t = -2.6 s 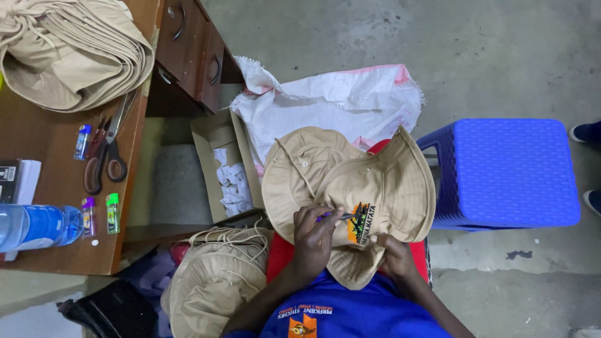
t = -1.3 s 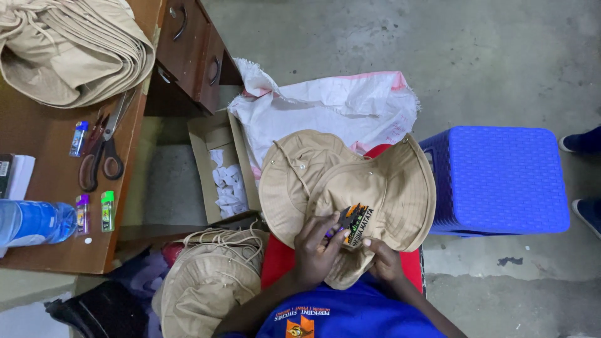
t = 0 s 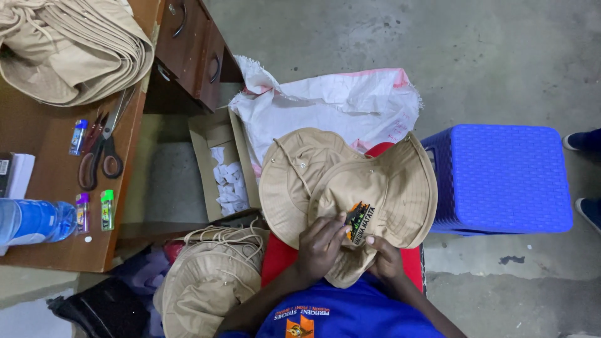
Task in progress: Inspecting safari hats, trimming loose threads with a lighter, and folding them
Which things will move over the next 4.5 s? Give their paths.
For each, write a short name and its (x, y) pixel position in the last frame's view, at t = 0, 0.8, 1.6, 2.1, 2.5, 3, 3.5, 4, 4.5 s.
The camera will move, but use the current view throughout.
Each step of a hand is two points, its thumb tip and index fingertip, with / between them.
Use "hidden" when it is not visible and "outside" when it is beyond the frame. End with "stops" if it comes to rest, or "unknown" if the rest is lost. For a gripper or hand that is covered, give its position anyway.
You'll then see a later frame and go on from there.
purple thread snips: (341, 232) (350, 225) (351, 230) (357, 233) (348, 227) (353, 225) (358, 227) (354, 233) (355, 233)
left hand: (348, 228)/(344, 213) (350, 229)/(354, 211) (344, 234)/(348, 219) (355, 237)/(359, 223) (348, 232)/(351, 220) (351, 229)/(355, 222) stops
right hand: (369, 240)/(353, 221) (399, 230)/(381, 212) (388, 207)/(377, 199) (381, 206)/(371, 202) (376, 208)/(374, 199) (373, 208)/(371, 194) stops

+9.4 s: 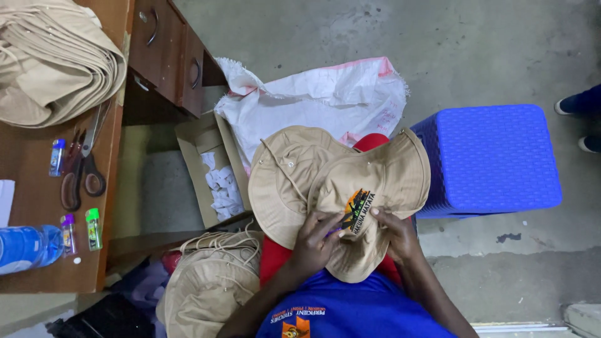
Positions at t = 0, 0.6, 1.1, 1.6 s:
purple thread snips: (338, 228) (335, 219) (335, 217) (333, 214)
right hand: (369, 208)/(368, 195) (362, 208)/(359, 191) (358, 211)/(355, 191) (360, 212)/(345, 202)

